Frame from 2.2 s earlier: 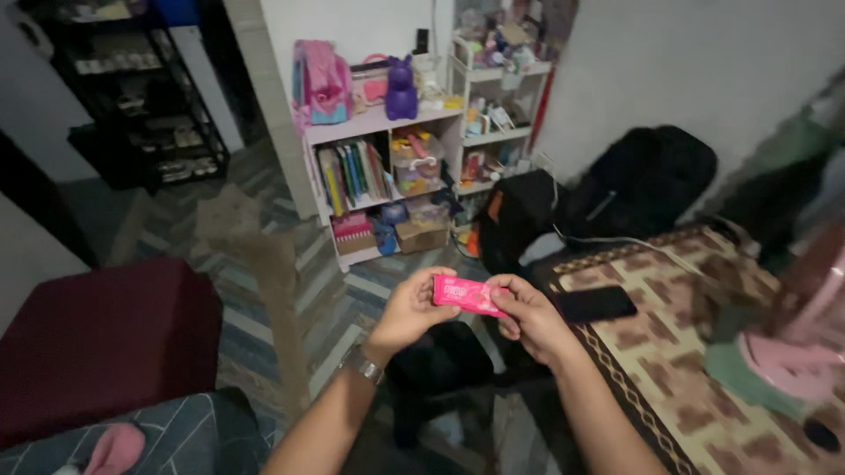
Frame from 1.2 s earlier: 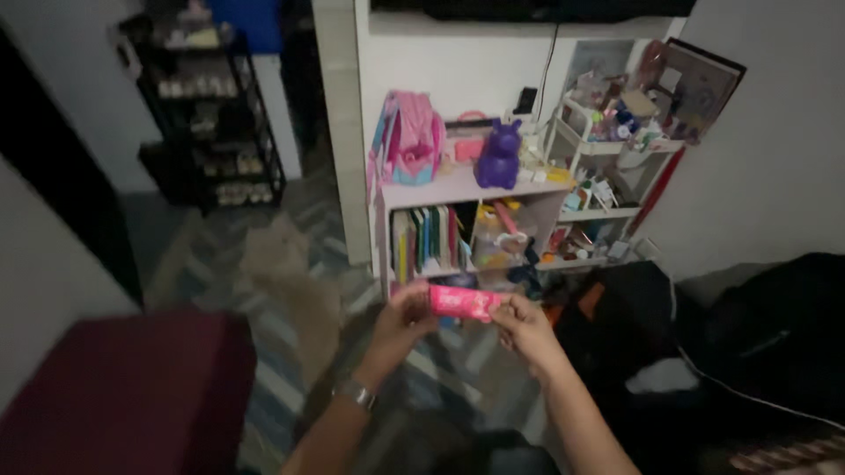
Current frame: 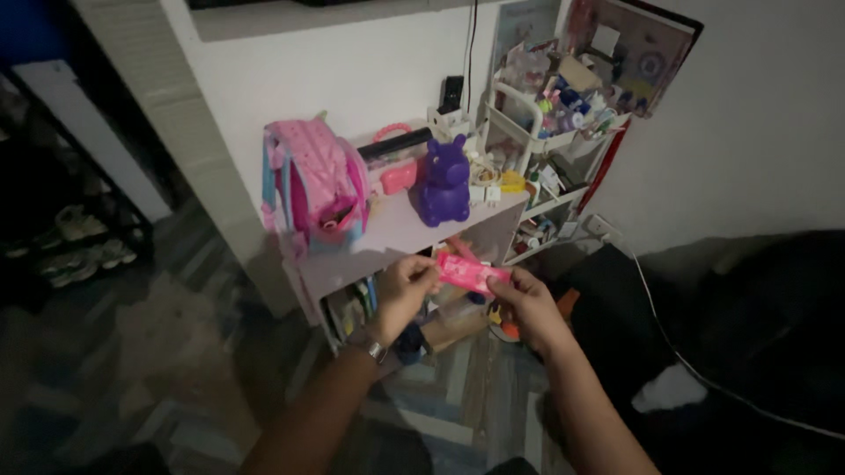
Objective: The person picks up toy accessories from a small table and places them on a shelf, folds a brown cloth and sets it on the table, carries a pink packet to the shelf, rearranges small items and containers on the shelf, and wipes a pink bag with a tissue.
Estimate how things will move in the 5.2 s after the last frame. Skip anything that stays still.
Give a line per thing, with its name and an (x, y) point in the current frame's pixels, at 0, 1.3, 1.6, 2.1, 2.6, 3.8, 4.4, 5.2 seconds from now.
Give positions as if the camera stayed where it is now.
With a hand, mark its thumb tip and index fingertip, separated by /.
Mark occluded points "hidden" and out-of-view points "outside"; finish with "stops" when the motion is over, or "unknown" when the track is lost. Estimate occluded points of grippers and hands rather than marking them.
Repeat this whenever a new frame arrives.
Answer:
pink packet: (471, 274) (468, 134) (462, 131) (436, 144) (487, 153) (529, 146) (522, 143) (491, 164)
purple animal coin bank: (445, 182) (441, 166) (441, 167) (415, 181) stops
yellow packet: (512, 182) (512, 182) (512, 182) (512, 182) (512, 182) (512, 182) (512, 182) (489, 167)
left hand: (436, 268)/(437, 268) (432, 120)/(428, 115) (430, 120)/(428, 119) (405, 130)/(399, 126) (450, 81)/(445, 71) (507, 160)/(491, 148) (494, 150)/(488, 144) (489, 172)/(487, 166)
right hand: (493, 280)/(491, 283) (475, 141)/(464, 151) (469, 142)/(458, 147) (445, 151)/(439, 158) (500, 155)/(497, 159) (540, 149)/(539, 151) (535, 144)/(534, 146) (504, 172)/(500, 158)

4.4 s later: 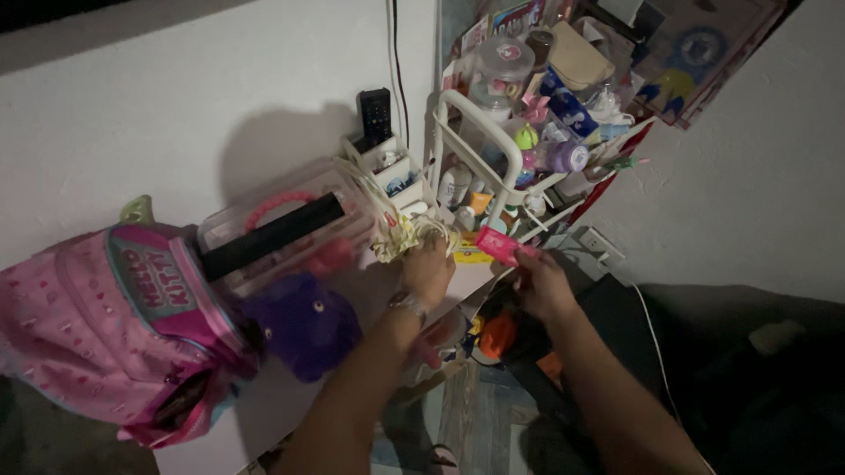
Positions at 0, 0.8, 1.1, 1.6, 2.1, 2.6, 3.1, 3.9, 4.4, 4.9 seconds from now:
pink packet: (499, 245) (448, 251) (446, 250) (418, 265) (416, 271) (427, 261) (457, 249) (458, 245) (441, 235) (452, 252)
yellow packet: (471, 252) (447, 256) (439, 257) hidden hidden hidden (451, 263) (447, 251) (434, 247) (456, 269)
white chargers with coiled cable: (438, 239) (428, 291) (426, 297) (430, 301) (423, 299) (410, 298) (408, 297) (410, 286) (406, 296) (406, 306)
left hand: (452, 258)/(442, 244) (434, 331)/(432, 322) (435, 337)/(434, 322) (434, 338)/(436, 321) (426, 367)/(431, 327) (421, 326)/(433, 307) (413, 327)/(427, 309) (434, 290)/(428, 277) (414, 318)/(410, 304) (411, 347)/(402, 335)
right hand: (521, 253)/(519, 252) (470, 270)/(467, 240) (460, 268)/(455, 223) (429, 255)/(423, 248) (412, 262)/(422, 252) (451, 282)/(436, 254) (479, 259)/(475, 234) (455, 272)/(474, 251) (443, 253)/(446, 241) (415, 266)/(421, 261)

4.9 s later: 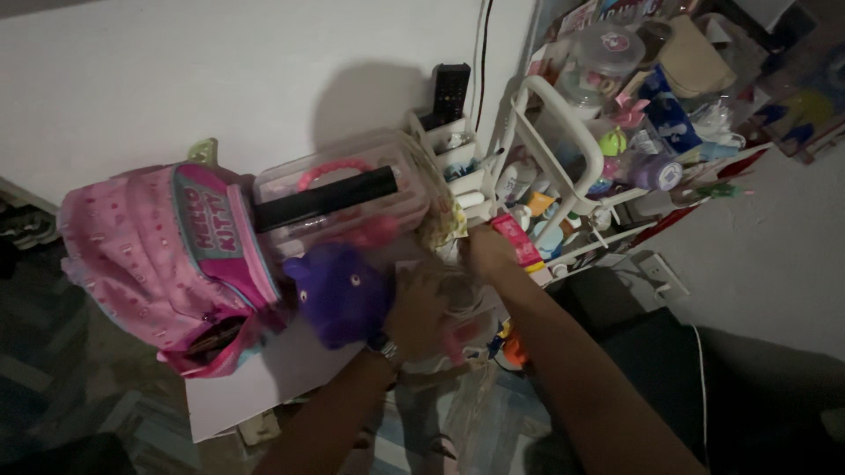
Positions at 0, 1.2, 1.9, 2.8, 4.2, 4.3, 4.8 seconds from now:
white chargers with coiled cable: (449, 284) (459, 253) (459, 257) hidden (422, 254) stops
small white card: hidden (537, 221) (542, 243) (511, 268) (490, 306) (505, 298) (544, 247)
left hand: (447, 325)/(439, 311) (469, 260)/(458, 249) (432, 284)/(426, 255) (499, 264)/(496, 253) (510, 300)/(503, 287) (526, 287)/(514, 275) (546, 245)/(542, 235)
right hand: (463, 245)/(470, 242) (537, 224)/(555, 223) (552, 247)/(562, 252) (523, 277)/(536, 282) (509, 303)/(516, 293) (522, 296)/(526, 288) (603, 231)/(610, 236)

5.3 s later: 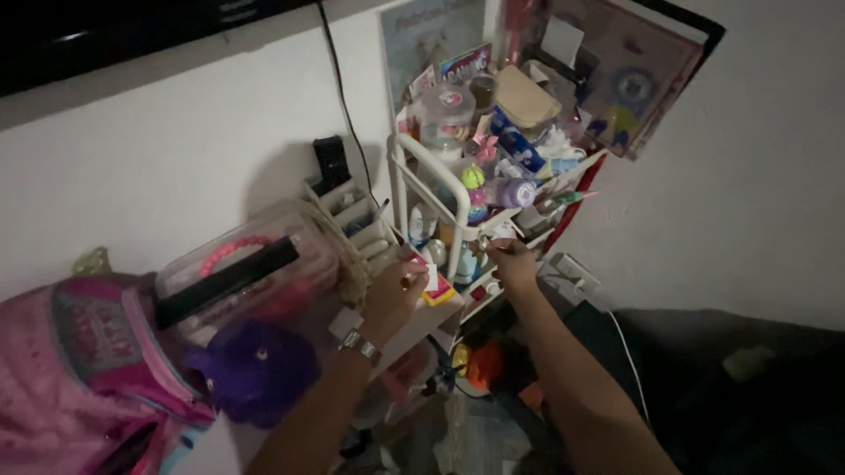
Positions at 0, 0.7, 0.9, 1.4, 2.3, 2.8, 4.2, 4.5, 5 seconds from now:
small white card: (428, 277) (433, 288) (390, 277) (241, 258) (256, 220) (283, 217) hidden hidden hidden
long black remote control: (227, 281) (227, 281) (227, 281) (213, 302) (299, 249) (415, 225) (330, 149) (321, 145) (294, 147)
left hand: (426, 277)/(423, 270) (425, 291)/(425, 284) (380, 276)/(384, 268) (219, 265)/(226, 249) (240, 227)/(246, 212) (268, 220)/(274, 207) (333, 197)/(334, 197) (332, 207)/(332, 206) (327, 209)/(327, 208)
right hand: (491, 249)/(492, 248) (486, 262)/(471, 261) (447, 256)/(434, 260) (276, 294)/(294, 270) (346, 239)/(354, 220) (474, 242)/(471, 252) (375, 144)/(380, 121) (364, 141)/(363, 114) (324, 143)/(316, 118)

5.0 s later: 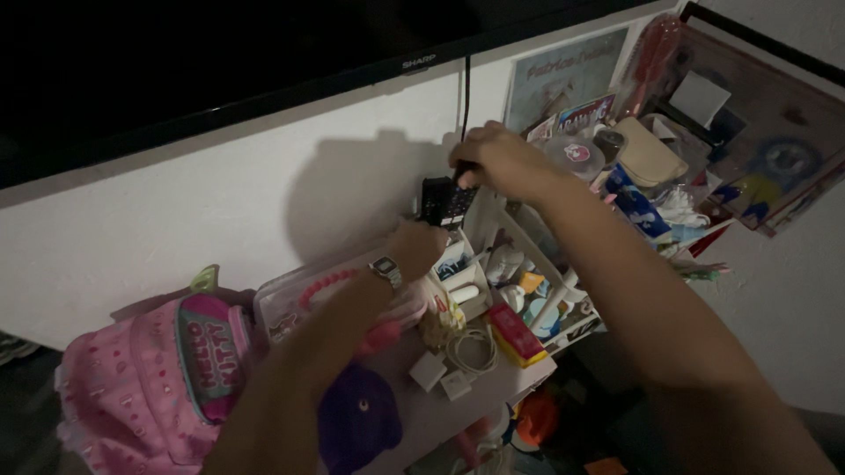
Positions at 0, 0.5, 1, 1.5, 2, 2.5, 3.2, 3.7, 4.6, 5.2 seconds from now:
purple animal coin bank: (359, 417) (359, 417) (359, 417) (359, 417) (359, 417) (359, 417) (359, 417) (359, 417) (359, 417) (347, 442)
small white card: hidden hidden (417, 267) (409, 266) (424, 240) hidden hidden hidden hidden hidden
long black remote control: (457, 199) (448, 205) (457, 210) (458, 222) (437, 215) stops
clear plastic case with pink bow and handle: (334, 302) (334, 302) (334, 302) (334, 302) (334, 302) (334, 302) (334, 302) (334, 302) (348, 364) (283, 370)
left hand: (433, 247)/(432, 246) (439, 260)/(438, 258) (422, 250)/(419, 242) (415, 248)/(407, 239) (432, 248)/(423, 234) (439, 239)/(436, 240) (435, 239)/(434, 237) (462, 247)/(460, 248) (348, 314)/(336, 288) (324, 340)/(310, 302)
right hand: (461, 189)/(454, 164) (452, 193)/(441, 170) (460, 197)/(455, 179) (460, 209)/(444, 183) (472, 223)/(471, 214) (520, 256)/(517, 249) (521, 278)/(517, 274) (557, 308)/(554, 304) (493, 363)/(474, 347) outside/(347, 393)

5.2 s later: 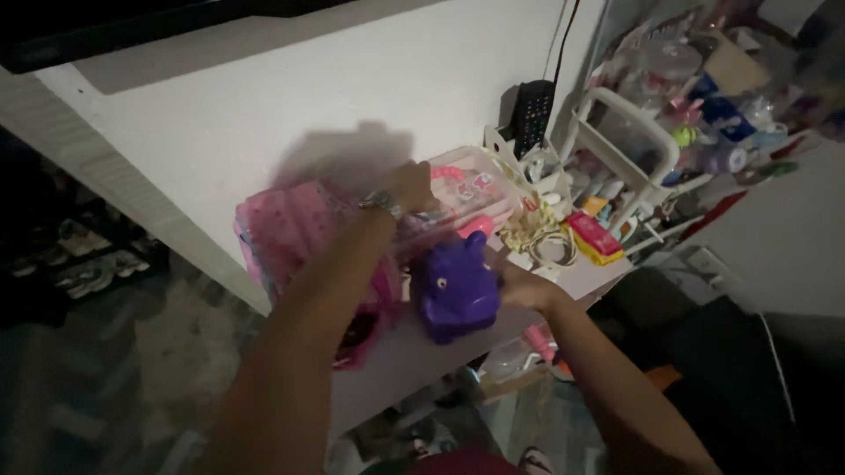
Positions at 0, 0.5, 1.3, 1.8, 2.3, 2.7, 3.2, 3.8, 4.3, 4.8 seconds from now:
purple animal coin bank: (457, 289) (448, 295) (433, 302) stops
clear plastic case with pink bow and handle: (438, 202) (442, 193) (440, 187) (434, 184) (431, 180) (428, 179) (431, 179) (431, 180) (436, 184) (435, 185)
left hand: (438, 206)/(422, 176) (439, 199)/(428, 176) (435, 225)/(440, 155) (430, 225)/(435, 152) (429, 224)/(428, 155) (428, 222)/(434, 162) (426, 206)/(436, 145) (433, 149)/(410, 132) (416, 210)/(428, 144) (423, 212)/(438, 149)
right hand: (480, 307)/(464, 244) (476, 325)/(459, 256) (470, 221)/(458, 233) (462, 220)/(450, 234) (452, 220)/(457, 224) (440, 231)/(459, 216) (432, 222)/(465, 198) (448, 195)/(470, 180) (576, 188)/(513, 178) (505, 204)/(508, 179)

